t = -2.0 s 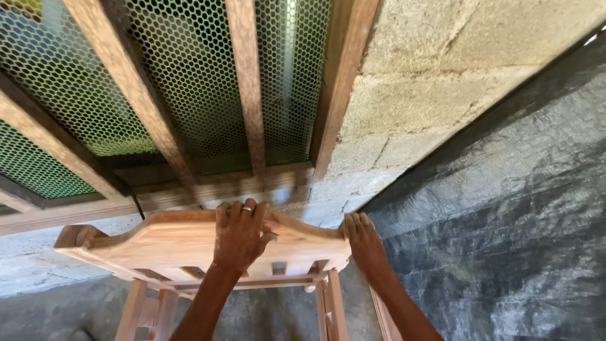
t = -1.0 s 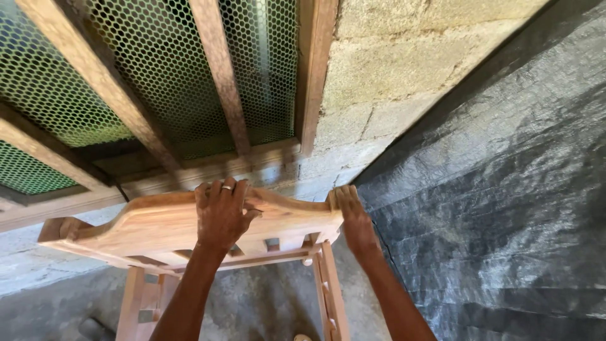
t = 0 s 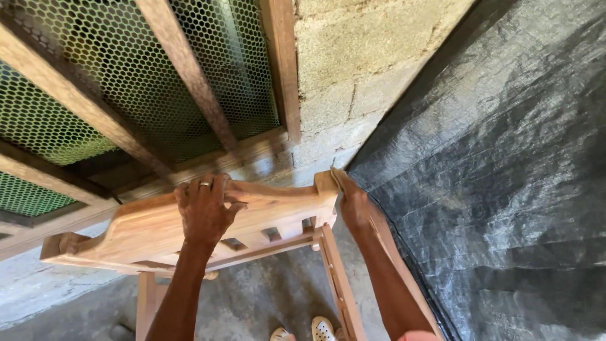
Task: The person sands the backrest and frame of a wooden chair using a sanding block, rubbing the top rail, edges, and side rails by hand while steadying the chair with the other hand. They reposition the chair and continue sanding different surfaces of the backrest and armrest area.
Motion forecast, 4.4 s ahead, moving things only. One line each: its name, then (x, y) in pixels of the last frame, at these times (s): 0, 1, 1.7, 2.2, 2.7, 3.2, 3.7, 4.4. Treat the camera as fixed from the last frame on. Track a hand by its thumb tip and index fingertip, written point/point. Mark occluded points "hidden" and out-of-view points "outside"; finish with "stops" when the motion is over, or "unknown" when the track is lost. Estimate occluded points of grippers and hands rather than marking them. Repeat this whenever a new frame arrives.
wooden chair: (232, 233) (242, 225) (238, 228) (236, 229) (226, 240) (224, 243) (207, 239) (191, 244)
folded sandpaper pad: (337, 178) (339, 193) (341, 193) (338, 193) (327, 188) (322, 185) (229, 200) (240, 197)
left hand: (242, 207)/(223, 179) (240, 205)/(223, 178) (242, 207)/(223, 179) (243, 208)/(223, 183) (242, 211)/(223, 182) (240, 209)/(221, 182) (182, 225)/(155, 195) (178, 223)/(151, 195)
right hand: (347, 190)/(338, 169) (343, 209)/(343, 180) (347, 200)/(343, 178) (347, 216)/(329, 186) (331, 207)/(314, 188) (332, 204)/(308, 185) (237, 213)/(221, 189) (238, 207)/(233, 185)

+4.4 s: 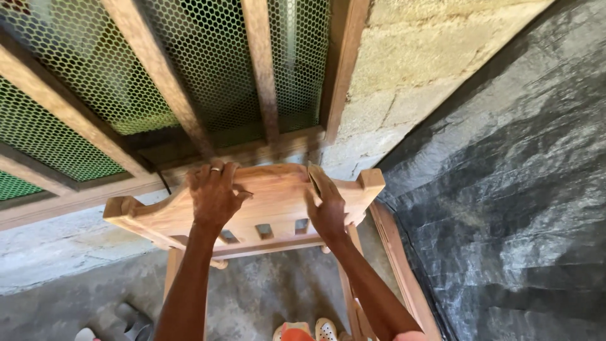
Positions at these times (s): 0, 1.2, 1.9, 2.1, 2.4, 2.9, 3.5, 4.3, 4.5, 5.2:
wooden chair: (261, 216) (263, 216) (266, 215) (263, 216) (264, 217) (261, 219) (265, 218) (278, 211) (280, 210) (273, 211)
folded sandpaper pad: (314, 179) (330, 184) (338, 187) (343, 189) (308, 172) (307, 170) (326, 184) (317, 198) (342, 196) (341, 191)
right hand: (310, 188)/(311, 167) (337, 194)/(327, 175) (346, 198)/(337, 175) (344, 197)/(335, 175) (316, 178)/(306, 166) (307, 173)/(300, 158) (335, 191)/(321, 176) (318, 205)/(317, 184) (342, 200)/(339, 187) (347, 197)/(336, 180)

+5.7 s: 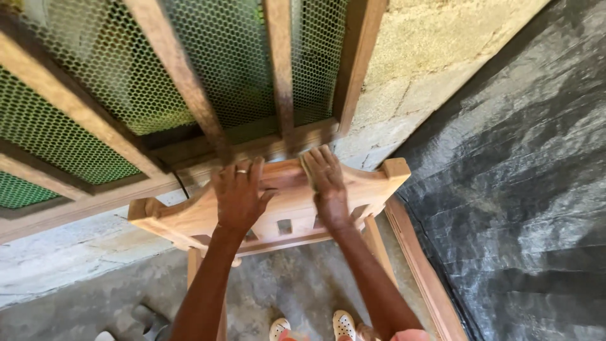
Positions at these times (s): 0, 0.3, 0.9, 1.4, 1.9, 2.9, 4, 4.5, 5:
wooden chair: (282, 211) (277, 213) (256, 217) (272, 211) (262, 210) (282, 210) (289, 206) (292, 204) (296, 199)
folded sandpaper pad: (312, 166) (352, 168) (251, 170) (318, 161) (256, 166) (371, 178) (327, 155) (376, 164) (363, 159)
left hand: (276, 192)/(258, 158) (257, 195)/(232, 165) (251, 194)/(220, 167) (229, 211)/(204, 189) (229, 210)/(201, 187) (228, 213)/(202, 189) (230, 212)/(202, 189) (232, 210)/(205, 189) (228, 172)/(222, 161)
right hand: (318, 177)/(301, 153) (359, 178)/(351, 154) (277, 190)/(237, 161) (333, 182)/(299, 155) (280, 190)/(242, 158) (369, 180)/(364, 165) (346, 171)/(314, 144) (383, 166)/(375, 153) (361, 164)/(354, 146)

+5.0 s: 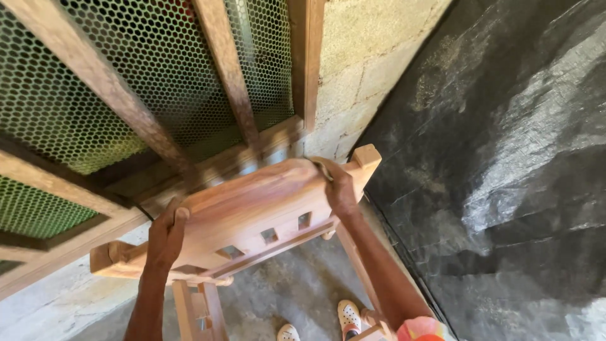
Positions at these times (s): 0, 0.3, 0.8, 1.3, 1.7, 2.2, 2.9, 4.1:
wooden chair: (264, 220) (268, 223) (272, 219) (274, 216) (275, 214) (273, 218) (274, 217) (280, 215)
folded sandpaper pad: (323, 169) (345, 174) (310, 179) (352, 169) (338, 172) (342, 178) (323, 174) (385, 184)
left hand: (184, 209)/(178, 197) (215, 197)/(215, 193) (207, 198)/(209, 197) (211, 194)/(211, 195) (208, 195)/(208, 197) (208, 197)/(207, 194) stops
right hand: (322, 174)/(311, 157) (348, 183)/(339, 166) (319, 198)/(308, 174) (356, 188)/(349, 166) (344, 193)/(334, 174) (345, 197)/(348, 184) (333, 191)/(330, 163) (378, 189)/(384, 177)

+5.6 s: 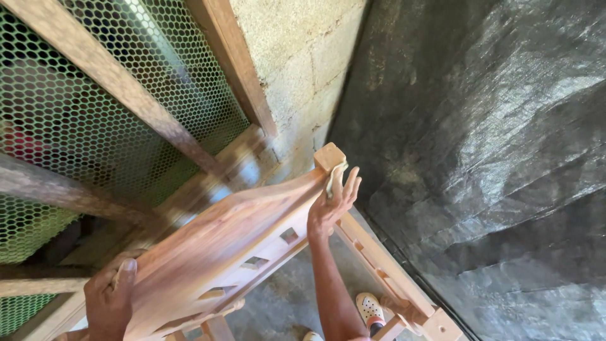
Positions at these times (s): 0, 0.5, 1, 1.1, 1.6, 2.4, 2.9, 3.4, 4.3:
folded sandpaper pad: (335, 180) (334, 181) (339, 174) (341, 175) (343, 180) (336, 189) (335, 192) (329, 194) (330, 188)
left hand: (130, 263)/(129, 281) (131, 260)/(134, 256) (127, 268)/(131, 277) (126, 268)/(134, 265) (127, 260)/(132, 274) (125, 265)/(128, 260) (128, 263)/(127, 285) (126, 265)/(129, 283) (130, 262)/(134, 261)
right hand: (331, 184)/(337, 170) (333, 184)/(340, 170) (334, 179)/(345, 165) (335, 176)/(345, 162) (338, 178)/(349, 167) (338, 184)/(343, 176) (329, 191)/(335, 184) (324, 192)/(329, 185) (327, 183)/(331, 176)

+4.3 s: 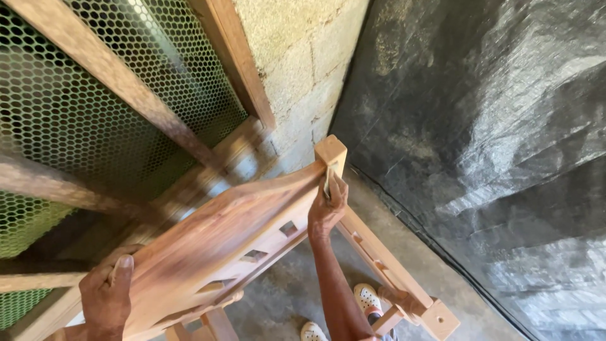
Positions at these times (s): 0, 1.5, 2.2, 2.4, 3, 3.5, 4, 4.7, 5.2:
wooden chair: (243, 242) (238, 245) (217, 257) (197, 275) (193, 276) (186, 298) (187, 284) (197, 275) (192, 280)
folded sandpaper pad: (329, 182) (314, 191) (269, 200) (180, 228) (234, 207) (125, 266) (165, 234) (151, 245) (121, 269)
left hand: (128, 257)/(132, 256) (130, 257)/(130, 257) (132, 255)/(138, 254) (118, 260)/(125, 257) (101, 265)/(121, 280) (102, 260)/(127, 277) outside outside/(49, 326) outside/(48, 330)
right hand: (326, 177)/(330, 170) (308, 187)/(311, 185) (261, 197)/(262, 190) (183, 228)/(167, 215) (248, 211)/(223, 194) (134, 268)/(95, 271) (190, 230)/(148, 237) (184, 242)/(124, 258) (124, 264)/(94, 270)

